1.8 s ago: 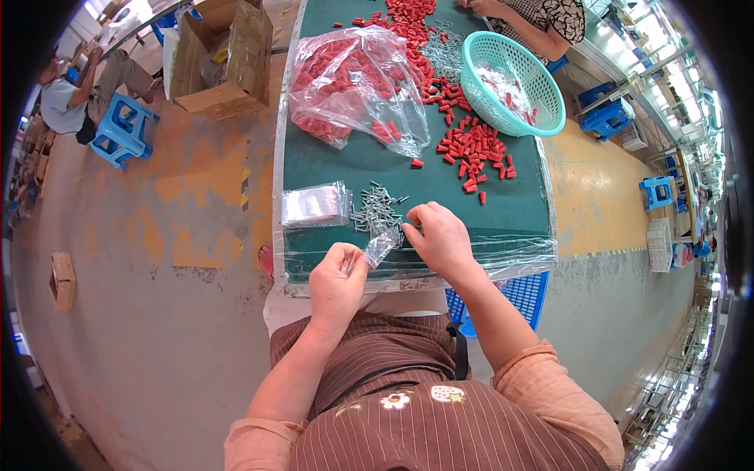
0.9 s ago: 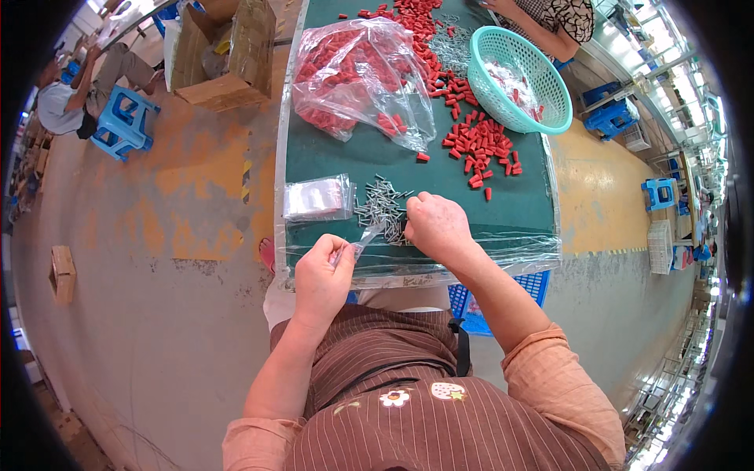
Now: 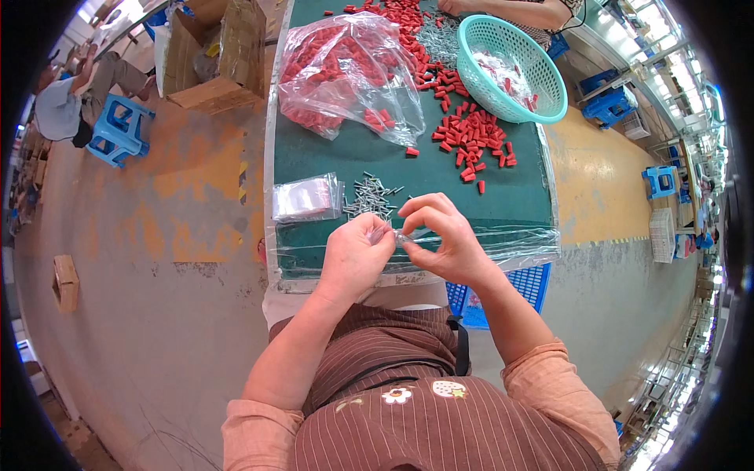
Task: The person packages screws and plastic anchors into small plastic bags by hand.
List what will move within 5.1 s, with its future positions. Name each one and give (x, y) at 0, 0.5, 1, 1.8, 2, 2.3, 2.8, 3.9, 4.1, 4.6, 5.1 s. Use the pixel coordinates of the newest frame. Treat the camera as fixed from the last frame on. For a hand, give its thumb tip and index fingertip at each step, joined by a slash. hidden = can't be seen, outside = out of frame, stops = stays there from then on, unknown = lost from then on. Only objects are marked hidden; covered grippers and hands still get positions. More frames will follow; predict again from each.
small clear plastic bag: (398, 237) (387, 216) (388, 223) (406, 225) (410, 223) (416, 221) (421, 221) (432, 223) (438, 225) (445, 226) (451, 237)
red plastic anchor: (481, 187) hidden hidden hidden hidden (422, 220) (426, 222) hidden hidden hidden hidden
red plastic anchor: (469, 178) (469, 178) (460, 170) (469, 197) (436, 219) hidden hidden hidden hidden hidden hidden
left hand: (392, 237)/(385, 237) (369, 218)/(364, 227) (371, 222)/(367, 230) (392, 226)/(384, 230) (406, 226)/(399, 229) (410, 225)/(402, 229) (414, 224)/(406, 227) (429, 226)/(429, 231) (427, 227)/(427, 230) (434, 226)/(434, 227) (445, 239)/(445, 238)
right hand: (411, 245)/(414, 230) (477, 184)/(481, 177) (468, 180)/(465, 175) (451, 206)/(451, 200) (425, 225)/(425, 218) (438, 215)/(434, 208) (444, 215)/(431, 206) (451, 231)/(452, 225) (456, 230)/(457, 222) (459, 225)/(460, 211) (457, 240)/(458, 231)

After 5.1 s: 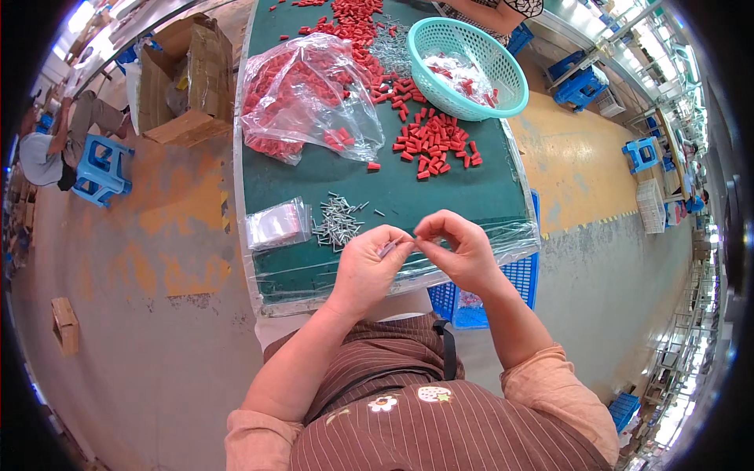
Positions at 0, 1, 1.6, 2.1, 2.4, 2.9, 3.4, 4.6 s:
small clear plastic bag: hidden hidden (414, 178) (443, 198) (435, 217) (405, 223) (364, 246) (328, 257)
left hand: (410, 247)/(411, 246) (440, 238)/(440, 241) (403, 188)/(413, 197) (433, 205)/(427, 201) (424, 221)/(418, 222) (398, 248)/(388, 248) (367, 258)/(362, 259) (322, 265)/(321, 269)
right hand: (422, 246)/(422, 237) (448, 229)/(449, 230) (437, 175)/(440, 178) (453, 204)/(455, 174) (464, 213)/(470, 188) (405, 244)/(407, 241) (374, 252)/(378, 251) (366, 211)/(365, 207)

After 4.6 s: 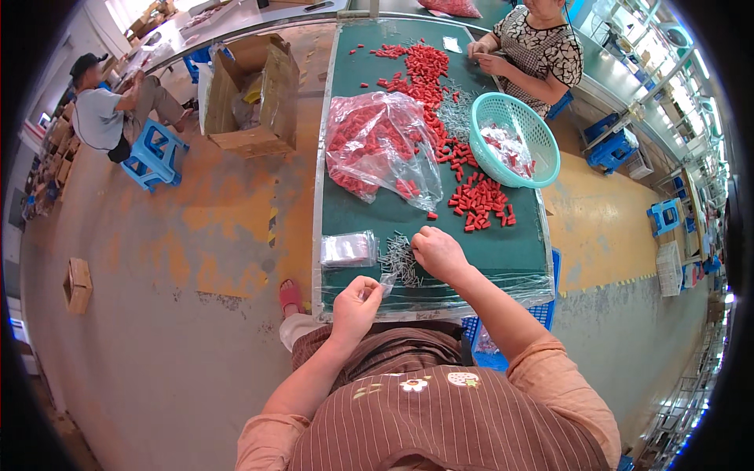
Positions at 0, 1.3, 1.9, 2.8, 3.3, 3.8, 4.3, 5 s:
small clear plastic bag: (386, 283) (402, 265) (425, 257) (425, 259) (408, 256) (406, 259) (419, 255) (421, 256)
left hand: (381, 288)/(378, 291) (395, 270)/(389, 271) (424, 257)/(416, 258) (420, 261)/(416, 265) (393, 250)/(391, 254) (394, 254)/(390, 255) (413, 254)/(407, 256) (422, 257)/(412, 258)
right hand: (421, 251)/(420, 248) (430, 256)/(433, 251) (438, 261)/(438, 260) (441, 270)/(434, 266) (433, 222)/(431, 217) (474, 229)/(469, 224) (437, 257)/(433, 252) (437, 262)/(436, 260)

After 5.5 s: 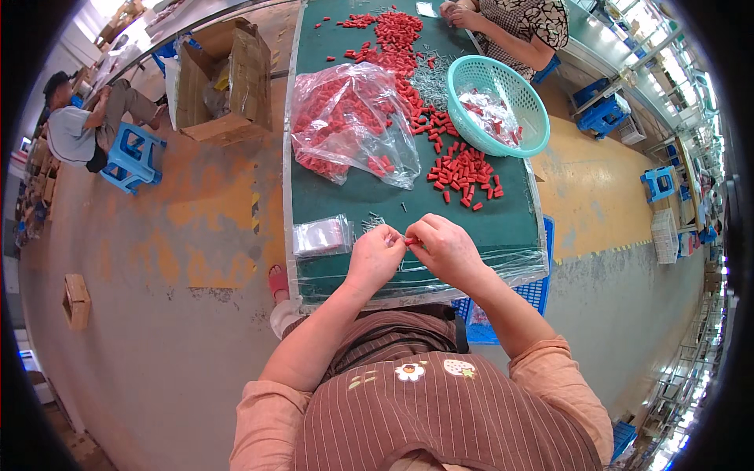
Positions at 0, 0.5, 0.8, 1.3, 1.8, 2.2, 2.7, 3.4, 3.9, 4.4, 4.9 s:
small clear plastic bag: (404, 241) (408, 242) (412, 245) (416, 247) (421, 243) (422, 248) (448, 259) hidden hidden hidden hidden
red plastic anchor: (410, 240) (410, 243) (413, 248) (418, 254) (421, 244) (433, 251) (447, 261) hidden hidden hidden hidden
left hand: (403, 241)/(395, 243) (405, 242)/(397, 245) (411, 245)/(407, 248) (412, 248)/(410, 249) (410, 245)/(410, 245) (413, 247)/(414, 247) (418, 252)/(421, 251) (409, 250)/(413, 249) (397, 241)/(406, 246) (404, 250)/(403, 246) (409, 259)/(408, 257)
right hand: (415, 246)/(415, 242) (422, 249)/(420, 243) (421, 255)/(419, 248) (428, 250)/(428, 244) (435, 244)/(436, 231) (432, 248)/(431, 232) (463, 260)/(464, 251) (461, 269)/(461, 260) (410, 258)/(410, 247) (428, 252)/(429, 251) (424, 254)/(424, 253)

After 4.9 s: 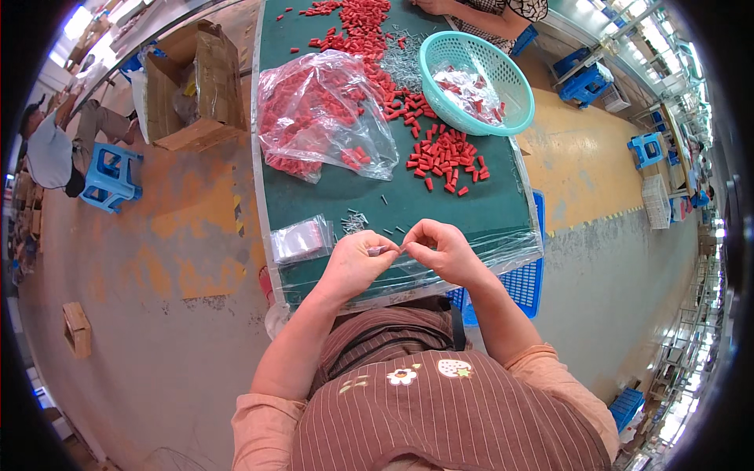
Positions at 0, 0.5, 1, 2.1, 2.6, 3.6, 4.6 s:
small clear plastic bag: (401, 250) (405, 236) (397, 243) (348, 250) (351, 258) (366, 253) (371, 236)
left hand: (395, 255)/(394, 252) (402, 255)/(396, 257) (388, 248)/(386, 254) (335, 259)/(333, 260) (337, 262)/(336, 263) (353, 253)/(347, 255) (351, 239)/(350, 244)
right hand: (410, 248)/(410, 246) (412, 250)/(414, 244) (410, 253)/(413, 251) (384, 223)/(386, 222) (382, 223)/(382, 220) (392, 221)/(396, 216) (419, 183)/(420, 166)

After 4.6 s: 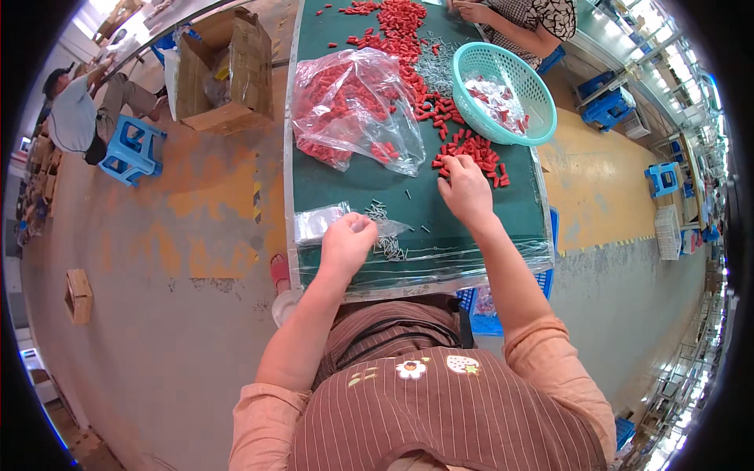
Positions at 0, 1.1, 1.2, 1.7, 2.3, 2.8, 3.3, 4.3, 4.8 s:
small clear plastic bag: (392, 227) (391, 230) (392, 229) (407, 225) (411, 227) (384, 219) (372, 221) (373, 224) (361, 225)
red plastic anchor: hidden hidden (445, 183) (414, 229) (383, 283) hidden hidden hidden hidden
left hand: (374, 228)/(371, 234) (380, 232)/(376, 237) (381, 230)/(376, 235) (406, 227)/(399, 231) (395, 227)/(388, 230) (367, 220)/(365, 228) (355, 220)/(352, 227) (360, 223)/(358, 229) (343, 224)/(342, 230)
right hand: (443, 182)/(445, 167) (445, 189)/(444, 185) (444, 190)/(443, 185) (422, 237)/(417, 225) (433, 242)/(431, 230) (371, 300)/(365, 294) (395, 253)/(391, 247) (366, 308)/(362, 307) (345, 307)/(333, 293)

